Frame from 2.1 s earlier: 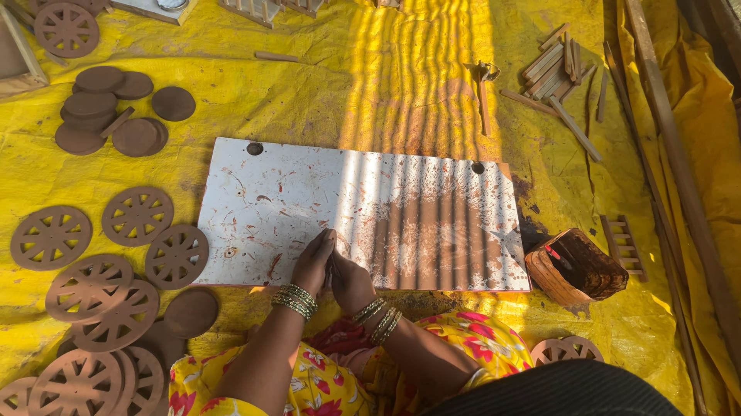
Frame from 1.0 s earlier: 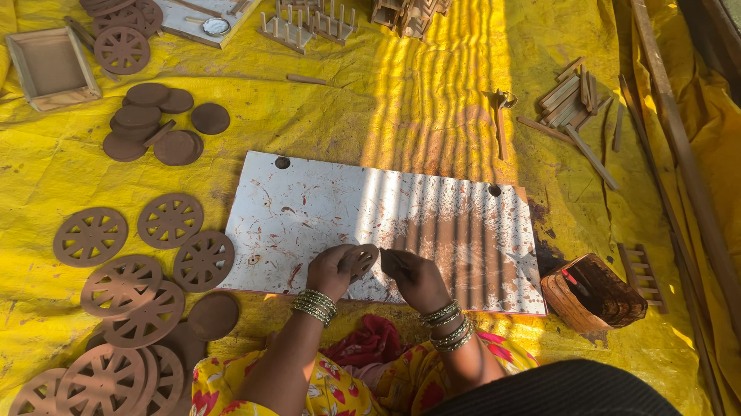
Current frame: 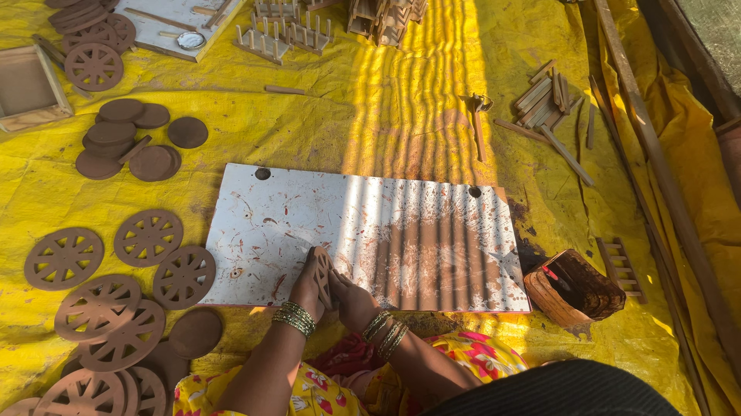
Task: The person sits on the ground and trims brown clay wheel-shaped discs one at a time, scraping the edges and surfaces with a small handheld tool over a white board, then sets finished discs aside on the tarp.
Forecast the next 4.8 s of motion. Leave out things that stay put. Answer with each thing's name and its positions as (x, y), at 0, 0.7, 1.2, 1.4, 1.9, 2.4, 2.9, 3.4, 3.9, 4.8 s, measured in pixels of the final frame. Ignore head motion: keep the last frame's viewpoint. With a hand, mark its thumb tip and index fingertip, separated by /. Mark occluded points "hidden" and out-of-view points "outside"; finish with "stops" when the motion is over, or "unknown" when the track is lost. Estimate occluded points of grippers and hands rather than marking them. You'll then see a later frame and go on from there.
right hand: (339, 306)/(325, 272) (330, 301)/(324, 273) (324, 298)/(319, 267) (324, 304)/(316, 272) (333, 308)/(315, 276) (333, 308)/(317, 273) (337, 313)/(320, 277) stops

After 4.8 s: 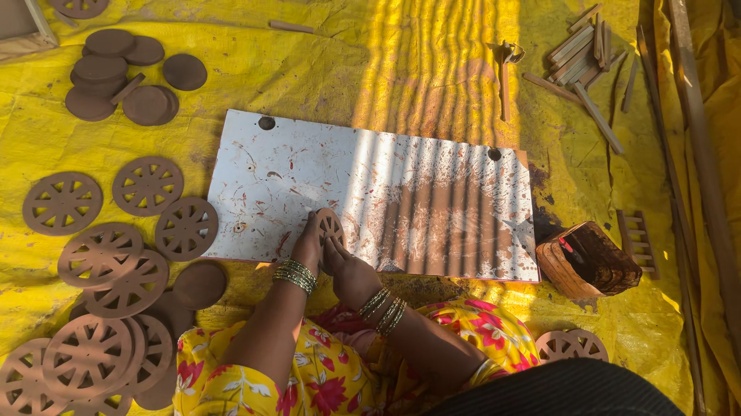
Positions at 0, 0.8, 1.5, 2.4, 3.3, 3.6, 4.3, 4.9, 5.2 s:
brown spoked clay wheel: (330, 232) (337, 229) (341, 246) (351, 240) (352, 241) (351, 235) (342, 240) (347, 226) (361, 228)
left hand: (312, 212)/(330, 216) (328, 217)/(335, 208) (338, 248)/(343, 246) (351, 255)/(354, 247) (352, 265)/(353, 243) (349, 259)/(356, 231) (348, 254)/(351, 226) (341, 219)/(348, 213) (332, 226)/(346, 215)
right hand: (341, 274)/(333, 233) (339, 269)/(332, 231) (344, 254)/(329, 227) (350, 242)/(353, 226) (359, 236)/(358, 227) (351, 238)/(353, 224) (354, 231)/(351, 213) (336, 255)/(339, 221) (336, 262)/(348, 223)

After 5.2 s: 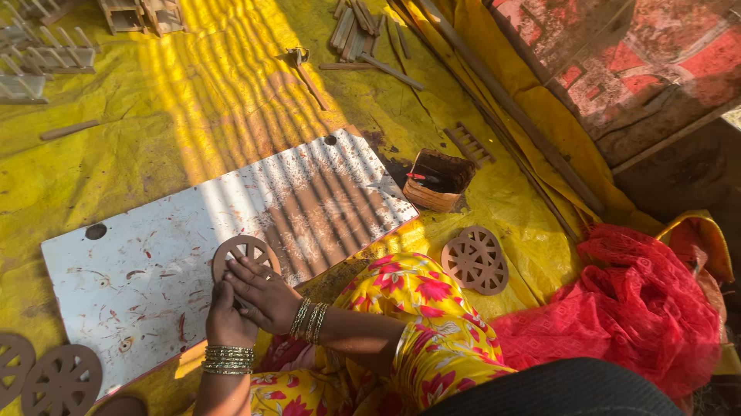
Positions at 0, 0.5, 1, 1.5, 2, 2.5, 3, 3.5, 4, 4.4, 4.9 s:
brown spoked clay wheel: (245, 266) (276, 302) (515, 271) (491, 285) (479, 281) hidden hidden hidden hidden hidden hidden
brown spoked clay wheel: outside outside outside outside outside outside outside outside (244, 264) (266, 275) (273, 272)
small dark scraping tool: hidden hidden hidden hidden hidden hidden hidden hidden (288, 233) (257, 260) (270, 247)
left hand: (220, 282)/(231, 264) (242, 310)/(252, 284) (399, 282)/(424, 276) (412, 296)/(432, 292) outside outside outside outside (242, 268)/(243, 266) (279, 286)/(273, 272) (277, 282)/(271, 270)
right hand: (236, 308)/(225, 269) (340, 367)/(310, 344) (518, 281)/(506, 271) (502, 280)/(499, 275) (472, 248)/(468, 239) (287, 297)/(281, 292) (279, 319)/(274, 314) (272, 309)/(263, 303) (290, 234)/(279, 223) (275, 273)/(258, 262) (282, 250)/(266, 250)

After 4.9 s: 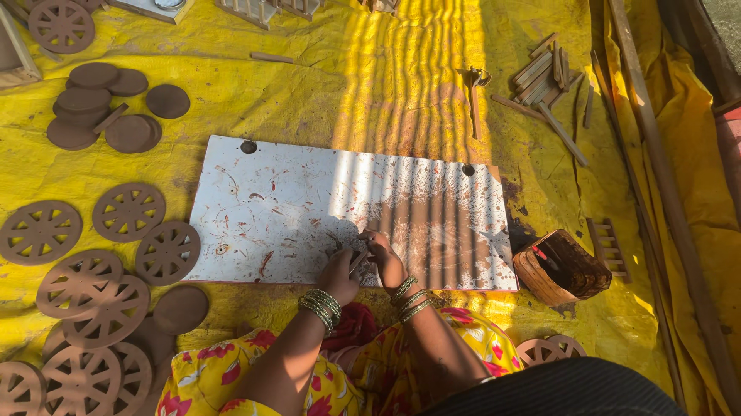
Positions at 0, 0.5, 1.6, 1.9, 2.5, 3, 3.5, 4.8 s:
brown spoked clay wheel: (358, 261) (357, 268) (345, 269) (357, 261) (358, 264) (363, 271) (344, 264) (346, 263)
left hand: (353, 271)/(354, 257) (351, 274)/(356, 254) (353, 269)/(357, 257) (352, 274)/(358, 251) (351, 282)/(359, 249) (353, 286)/(361, 256) (356, 274)/(358, 255) (355, 276)/(359, 253)
right hand: (374, 246)/(361, 238) (356, 258)/(351, 248) (349, 261)/(344, 244) (371, 235)/(357, 242) (370, 239)/(352, 242) (358, 251)/(348, 244) (343, 263)/(337, 249) (348, 259)/(341, 244)

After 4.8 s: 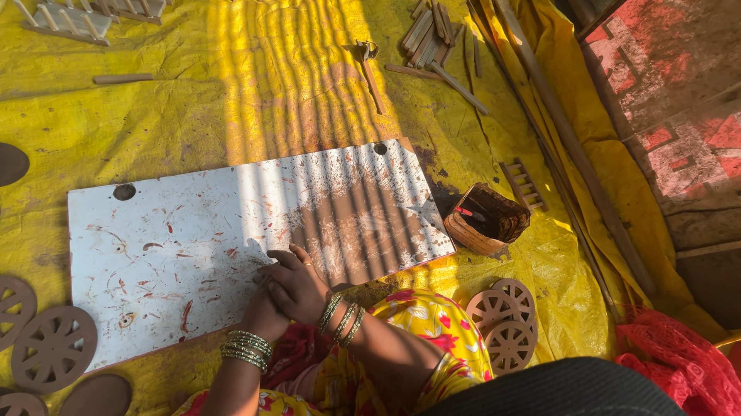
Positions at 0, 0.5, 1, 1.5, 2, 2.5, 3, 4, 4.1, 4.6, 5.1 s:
brown spoked clay wheel: (276, 289) (274, 296) (284, 286) (302, 284) (307, 284) (292, 284) (287, 279) (282, 278) (286, 272) (287, 274) (279, 282)
left hand: (294, 293)/(291, 268) (295, 306)/(293, 284) (300, 303)/(291, 274) (301, 308)/(299, 266) (300, 306)/(302, 272) (299, 300)/(298, 270) (286, 292)/(291, 269) (285, 291)/(286, 268) (284, 293)/(286, 264) (288, 294)/(289, 268) (283, 293)/(285, 271)
right hand: (279, 280)/(267, 268) (282, 283)/(269, 269) (284, 276)/(274, 258) (295, 257)/(283, 255) (295, 262)/(282, 256) (291, 266)/(276, 257) (299, 266)/(279, 247) (290, 274)/(273, 253) (295, 272)/(277, 250) (289, 271)/(278, 252) (289, 276)/(270, 267)

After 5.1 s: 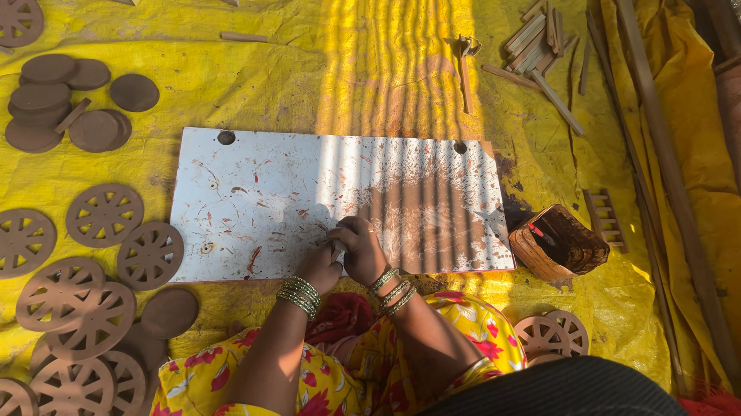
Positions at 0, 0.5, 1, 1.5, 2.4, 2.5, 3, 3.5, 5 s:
brown spoked clay wheel: (337, 251) (333, 256) (339, 254) (344, 249) (336, 252) (338, 247) (331, 237) (316, 237) (328, 243)
small dark scraping tool: hidden hidden hidden hidden hidden hidden (366, 226) (323, 260) hidden
left hand: (338, 262)/(344, 242) (338, 264)/(344, 248) (342, 270)/(344, 242) (337, 267)/(345, 232) (337, 262)/(340, 233) (335, 261)/(342, 232) (332, 254)/(334, 233) (300, 225)/(306, 214) (321, 234)/(329, 221)
right hand: (348, 248)/(334, 234) (344, 250)/(335, 237) (345, 241)/(340, 230) (348, 245)/(338, 225) (349, 244)/(337, 228) (350, 240)/(338, 225) (362, 226)/(357, 204) (323, 266)/(315, 260) (336, 239)/(330, 219)

